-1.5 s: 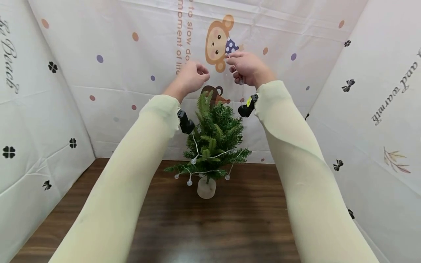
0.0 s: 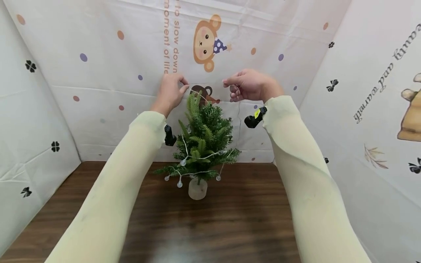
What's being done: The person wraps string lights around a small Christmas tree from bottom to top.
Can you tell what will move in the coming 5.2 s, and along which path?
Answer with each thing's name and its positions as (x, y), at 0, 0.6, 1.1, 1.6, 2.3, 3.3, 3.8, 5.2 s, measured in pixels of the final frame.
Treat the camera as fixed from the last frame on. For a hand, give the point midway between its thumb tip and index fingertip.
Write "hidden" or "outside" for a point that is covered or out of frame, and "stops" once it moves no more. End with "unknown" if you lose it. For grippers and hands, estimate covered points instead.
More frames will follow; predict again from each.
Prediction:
white globe string lights: (206, 152) (206, 149) (206, 151) (203, 150) (203, 150) (217, 149) (216, 147) (210, 150)
left hand: (188, 84) (189, 81) (179, 94) (171, 106) (183, 127) (211, 143) (210, 137) (213, 133)
right hand: (225, 83) (229, 82) (229, 82) (213, 94) (211, 124) (250, 141) (261, 125) (235, 89)

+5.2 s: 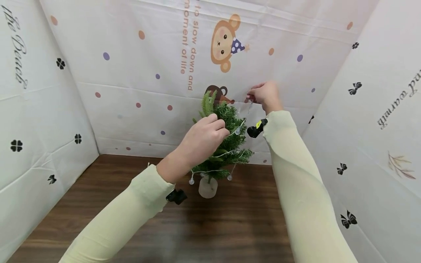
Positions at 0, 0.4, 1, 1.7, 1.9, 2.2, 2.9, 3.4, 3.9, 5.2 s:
white globe string lights: (224, 150) (216, 149) stops
left hand: (227, 133) (217, 101) (217, 78) (211, 79) (210, 77) (214, 77) (211, 80) (214, 87) (213, 76) (202, 86)
right hand: (251, 89) (235, 84) (222, 78) (222, 83) (225, 86) (232, 86) (230, 94) (228, 97) (226, 95) (223, 99)

